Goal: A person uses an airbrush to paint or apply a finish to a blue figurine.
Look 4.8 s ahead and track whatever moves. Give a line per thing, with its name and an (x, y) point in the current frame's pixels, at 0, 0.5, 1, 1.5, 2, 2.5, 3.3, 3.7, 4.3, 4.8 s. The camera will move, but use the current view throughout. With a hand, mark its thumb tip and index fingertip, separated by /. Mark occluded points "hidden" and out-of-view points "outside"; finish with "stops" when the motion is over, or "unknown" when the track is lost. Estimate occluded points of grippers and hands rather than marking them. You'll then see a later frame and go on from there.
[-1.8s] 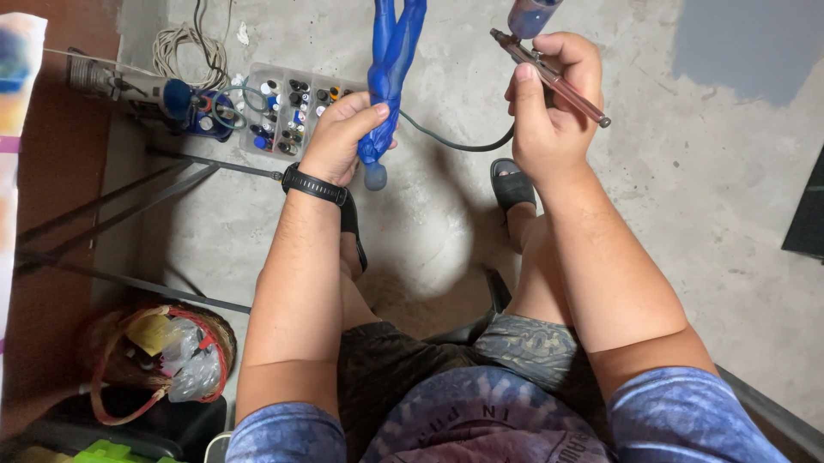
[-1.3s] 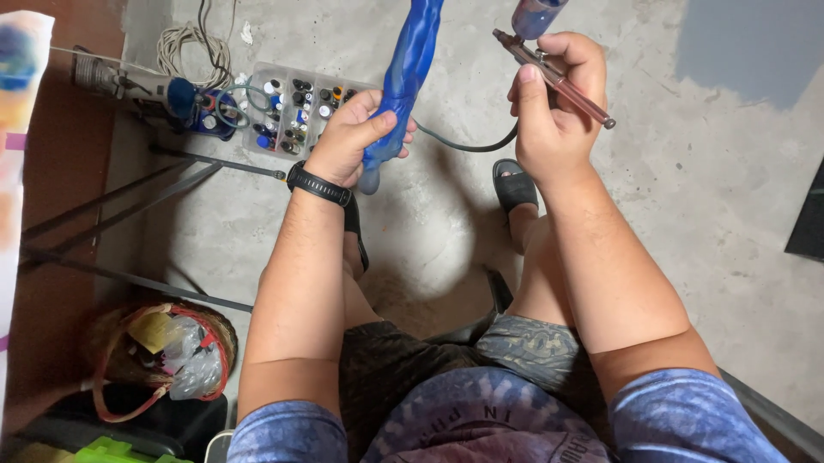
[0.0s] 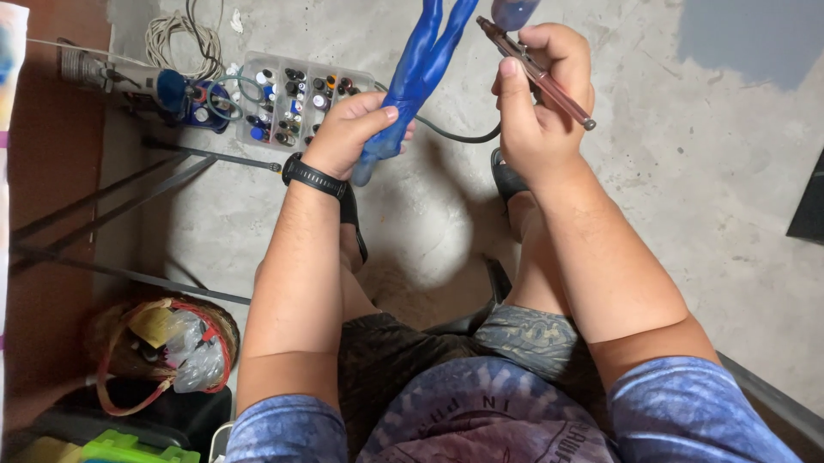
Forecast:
blue humanoid figurine: (407, 93) (413, 111) (410, 111) (411, 112) (407, 109) (410, 108) (405, 94) (408, 94) (404, 97) (392, 94)
red-handled airbrush with paint cup: (530, 69) (530, 74) (525, 76) (519, 76) (519, 78) (515, 77) (504, 77) (507, 73) (515, 71) (516, 79)
left hand: (397, 112)/(407, 114) (394, 122)/(411, 132) (393, 121)/(410, 129) (397, 123)/(412, 128) (393, 118)/(409, 129) (394, 118)/(410, 130) (399, 108)/(405, 117) (401, 110)/(407, 119) (403, 111)/(405, 115) (380, 103)/(399, 106)
right hand: (512, 61)/(528, 41) (509, 68)/(524, 51) (502, 69)/(519, 55) (498, 68)/(510, 60) (495, 72)/(509, 50) (491, 72)/(506, 58) (482, 71)/(493, 60) (487, 68)/(498, 56) (494, 64)/(506, 46) (496, 73)/(507, 54)

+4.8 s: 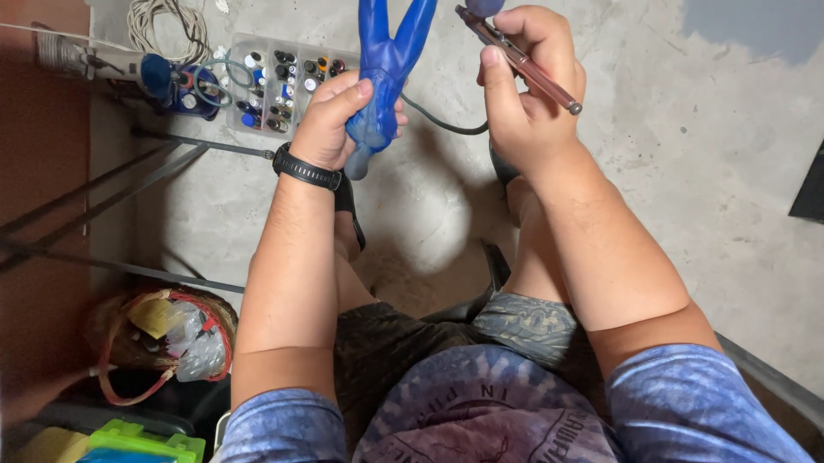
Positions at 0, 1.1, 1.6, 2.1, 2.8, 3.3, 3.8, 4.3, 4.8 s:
blue humanoid figurine: (384, 75) (379, 74) (384, 78) (401, 101) (404, 104) (405, 104) (404, 105) (409, 100) (418, 113)
red-handled airbrush with paint cup: (514, 55) (515, 50) (525, 43) (542, 36) (531, 39) (538, 36) (546, 32) (555, 19) (540, 20)
left hand: (371, 84)/(391, 87) (367, 84)/(395, 87) (373, 91)/(393, 93) (388, 110)/(406, 107) (390, 115)/(408, 109) (389, 116)/(408, 115) (391, 117)/(408, 116) (400, 110)/(402, 126) (411, 121)/(401, 146)
right hand: (492, 50)/(504, 28) (494, 43)/(505, 29) (505, 38)/(518, 17) (521, 28)/(531, 14) (509, 33)/(522, 17) (515, 27)/(523, 18) (523, 21)/(531, 13) (534, 10)/(542, 9) (511, 9)/(517, 14)

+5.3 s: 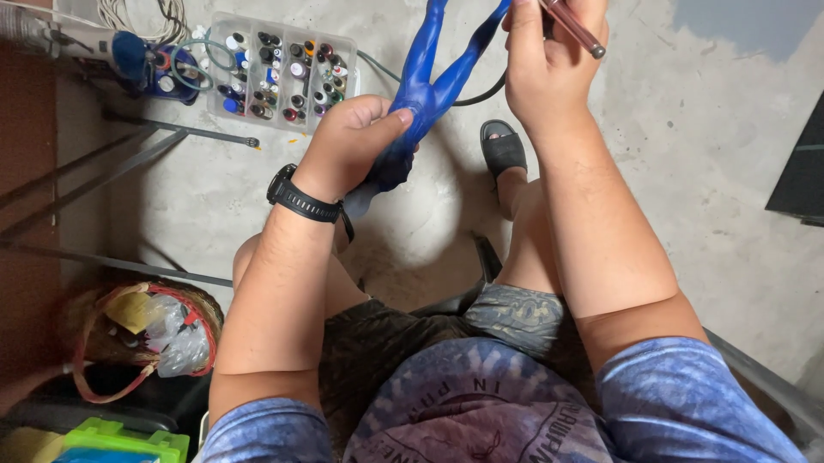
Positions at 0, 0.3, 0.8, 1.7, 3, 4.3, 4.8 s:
blue humanoid figurine: (416, 105) (411, 99) (386, 77) (387, 72) (375, 70) (385, 61) (382, 61)
red-handled airbrush with paint cup: (556, 9) (561, 8) (559, 7) (543, 13) (566, 18) (520, 31) (535, 25)
left hand: (408, 113)/(400, 138) (404, 110)/(399, 134) (380, 96)/(382, 100) (382, 100)/(379, 99) (364, 84)/(373, 88) (380, 89)/(377, 70) (383, 88)/(375, 64)
right hand: outside outside/(541, 0) outside (516, 4)/(531, 4) (538, 3)/outside (495, 25)/(508, 10) (513, 17)/(519, 9)

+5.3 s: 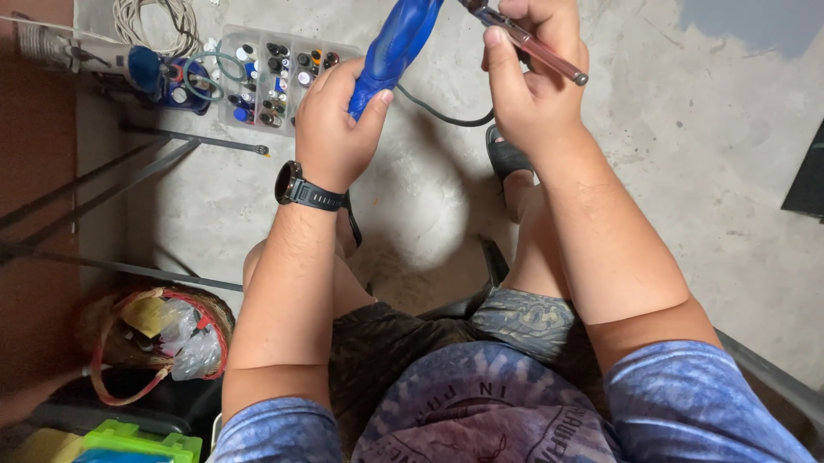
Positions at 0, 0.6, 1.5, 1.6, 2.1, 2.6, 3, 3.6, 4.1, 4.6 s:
blue humanoid figurine: (384, 67) (374, 75) (377, 70) (379, 69) (381, 71) (384, 82) (379, 79) (389, 89) (416, 109) (407, 113)
red-handled airbrush with paint cup: (523, 37) (543, 31) (527, 42) (523, 44) (523, 44) (560, 25) (557, 28) (580, 15) (532, 18) (509, 32)
left hand: (384, 93)/(377, 72) (362, 84)/(377, 83) (366, 83)/(377, 80) (368, 85)/(378, 79) (368, 84)/(380, 80) (358, 87)/(385, 96) (354, 86)/(385, 94) (370, 92)/(393, 106) (393, 107)/(417, 123) (388, 109)/(419, 111)
right hand: (498, 31)/(508, 18) (515, 21)/(526, 10) (500, 35)/(515, 10) (498, 38)/(508, 18) (499, 38)/(513, 22) (535, 13)/(544, 2) (531, 15)/(541, 8) outside (511, 13)/outside (491, 28)/(505, 13)

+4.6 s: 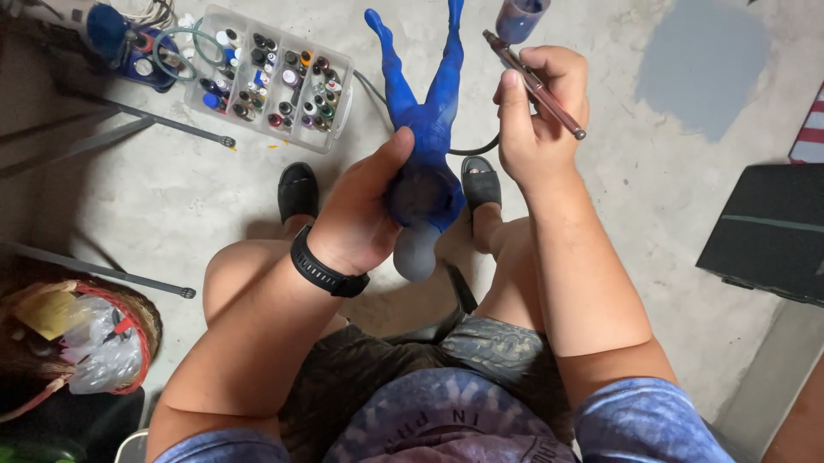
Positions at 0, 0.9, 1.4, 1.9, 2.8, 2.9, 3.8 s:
blue humanoid figurine: (422, 139) (429, 141) (428, 138) (448, 152) (454, 159) (455, 159) (443, 151)
red-handled airbrush with paint cup: (530, 81) (527, 78) (528, 78) (518, 86) (507, 91) (507, 87) (521, 84)
left hand: (405, 132)/(433, 139) (414, 139)/(431, 161) (413, 136)/(432, 160) (449, 159)/(445, 184) (457, 167)/(444, 192) (459, 168)/(445, 193) (433, 156)/(429, 174)
right hand: (514, 74)/(529, 63) (509, 73)/(523, 61) (509, 71)/(521, 62) (499, 82)/(513, 59) (486, 87)/(500, 72) (489, 84)/(502, 69) (503, 78)/(513, 69)

